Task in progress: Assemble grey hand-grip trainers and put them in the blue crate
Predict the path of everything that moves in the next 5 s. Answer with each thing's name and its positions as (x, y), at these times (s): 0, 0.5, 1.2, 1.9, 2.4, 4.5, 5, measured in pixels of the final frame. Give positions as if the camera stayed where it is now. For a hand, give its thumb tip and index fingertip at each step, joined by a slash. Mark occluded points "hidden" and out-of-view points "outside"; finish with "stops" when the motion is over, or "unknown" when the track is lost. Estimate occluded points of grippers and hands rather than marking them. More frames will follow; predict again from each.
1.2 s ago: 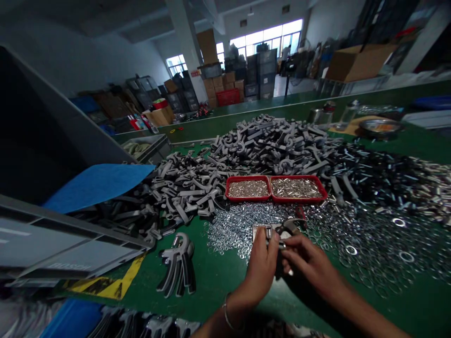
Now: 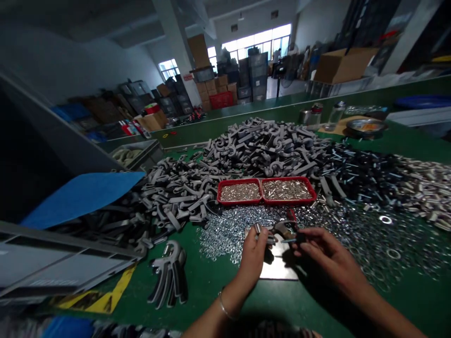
grey T-shaped grip handle: (268, 240) (258, 255) (263, 261) (260, 265) (261, 263) (268, 249) (268, 249)
wooden-handled claw hammer: (289, 236) (289, 236) (289, 236) (289, 236) (289, 236) (332, 268) (322, 270)
adjusting screw with black knob: (294, 239) (274, 254) (271, 262) (266, 264) (268, 262) (272, 262) (272, 262)
left hand: (264, 229)/(269, 236) (257, 240)/(262, 245) (262, 247)/(262, 253) (259, 252)/(262, 252) (257, 251)/(262, 251) (274, 192)/(276, 191) (273, 201)/(275, 201)
right hand: (305, 243)/(301, 233) (279, 265)/(272, 255) (270, 251)/(276, 291) (266, 259)/(270, 289) (266, 270)/(272, 279) (342, 297)/(338, 292) (321, 285)/(322, 291)

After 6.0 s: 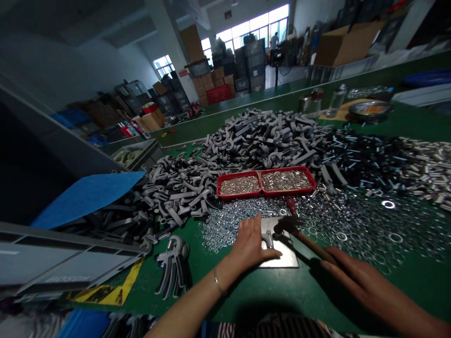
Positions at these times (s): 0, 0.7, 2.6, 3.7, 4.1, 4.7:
grey T-shaped grip handle: (268, 238) (267, 240) (269, 226) (271, 267) (284, 287) (268, 248)
grey hooked grip handle: hidden hidden (253, 214) (256, 248) (270, 269) (260, 235)
wooden-handled claw hammer: (310, 244) (302, 238) hidden (319, 240) stops
left hand: (280, 252)/(264, 216) (278, 259)/(260, 217) (243, 220)/(240, 208) (260, 254)/(263, 250) (283, 296)/(269, 260) (270, 191)/(269, 190)
right hand: (323, 264)/(317, 259) (314, 248)/(313, 256) (272, 209)/(266, 223) (267, 250)/(270, 258) (270, 266)/(266, 263) (286, 181)/(288, 183)

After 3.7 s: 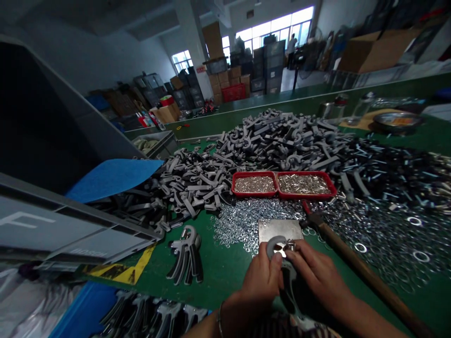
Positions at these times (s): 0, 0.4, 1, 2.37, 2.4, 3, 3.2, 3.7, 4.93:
grey T-shaped grip handle: (289, 269) (300, 291) (282, 250) (282, 250) (282, 250) (288, 249) (289, 250) (286, 250) (274, 239)
grey hooked grip handle: (271, 248) (286, 270) (274, 236) (277, 232) (277, 232) (277, 231) (279, 231) (276, 234) (290, 248)
wooden-handled claw hammer: (342, 250) (342, 250) (342, 250) hidden hidden (330, 233) (327, 230) (308, 244) (357, 228)
red-handled punch tool: (307, 208) (307, 208) (307, 208) (307, 208) (307, 208) (307, 208) (307, 208) (307, 208) (296, 216)
left hand: (278, 254)/(278, 251) (301, 299)/(285, 262) (288, 193)/(286, 192) (277, 233)/(276, 237) (277, 233)/(276, 237) (291, 257)/(286, 245) (285, 254)/(286, 244) (283, 255)/(274, 226) (280, 248)/(274, 233)
right hand: (287, 251)/(289, 259) (290, 267)/(283, 264) (303, 185)/(305, 187) (293, 227)/(294, 232) (293, 227)/(293, 231) (336, 245)/(346, 249) (330, 243)/(329, 244) (315, 255)/(317, 260) (287, 217)/(289, 219)

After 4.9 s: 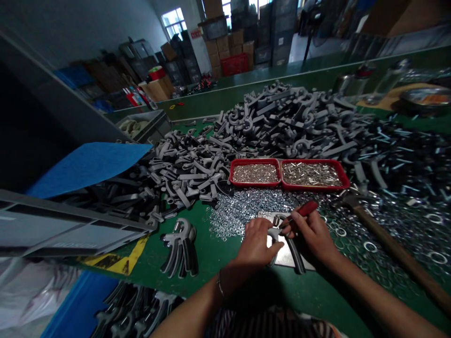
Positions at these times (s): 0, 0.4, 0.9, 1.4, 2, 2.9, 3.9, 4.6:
wooden-handled claw hammer: (381, 234) (381, 234) (381, 234) (381, 234) (381, 234) (381, 234) (381, 234) (362, 238)
red-handled punch tool: (302, 212) (301, 213) (302, 197) hidden hidden (316, 204) stops
left hand: (281, 245)/(274, 229) (281, 244)/(274, 228) (283, 248)/(275, 227) (245, 173)/(243, 171) (247, 170)/(247, 171) (276, 242)/(284, 233) (242, 172)/(244, 173) (255, 216)/(256, 218)
right hand: (291, 214)/(293, 214) (290, 218)/(293, 218) (299, 196)/(297, 210) (269, 175)/(273, 179) (264, 171)/(268, 168) (306, 230)/(306, 233) (320, 242)/(308, 230) (378, 248)/(370, 254)

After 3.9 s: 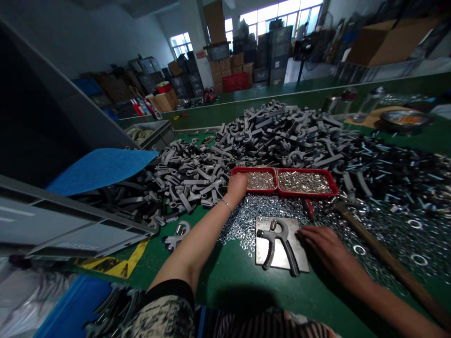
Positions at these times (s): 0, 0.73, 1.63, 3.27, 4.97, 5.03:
grey T-shaped grip handle: (270, 239) (270, 239) (270, 240) (268, 241) (173, 239) (173, 239)
grey hooked grip handle: (288, 247) (288, 247) (288, 249) (287, 252) (187, 251) (187, 251)
wooden-handled claw hammer: (366, 236) (348, 238) hidden hidden (330, 265) (330, 265)
grey T-shaped grip handle: hidden hidden hidden hidden (172, 174) (168, 187)
left hand: (242, 179)/(244, 180) (254, 218)/(255, 220) (273, 218)/(274, 222) (264, 234)/(264, 234) (178, 185)/(175, 180) (174, 193)/(176, 184)
right hand: (314, 244)/(303, 233) (362, 247)/(357, 254) unknown

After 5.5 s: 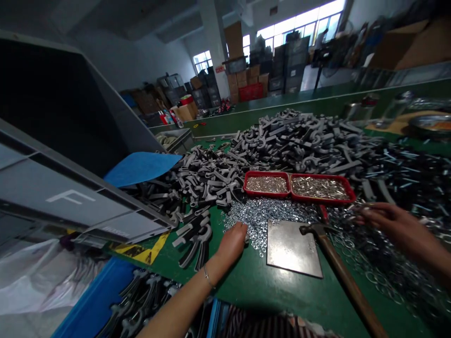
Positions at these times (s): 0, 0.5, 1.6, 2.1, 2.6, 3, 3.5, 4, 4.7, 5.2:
grey T-shaped grip handle: (244, 236) (240, 225) (266, 233) (278, 230) (277, 231) (286, 254) (278, 245) (263, 230) (294, 233) (289, 231)
steel coil spring: hidden (293, 204) (301, 229) (296, 231) (292, 229) (288, 238) (280, 236) (257, 218) (287, 224) (278, 220)
left hand: (241, 234)/(246, 233) (247, 222)/(249, 219) (272, 241)/(271, 223) (281, 235)/(277, 221) (280, 237)/(275, 224) (295, 261)/(297, 249) (286, 245)/(283, 250) (267, 221)/(266, 228) (297, 223)/(302, 230) (287, 220)/(290, 227)

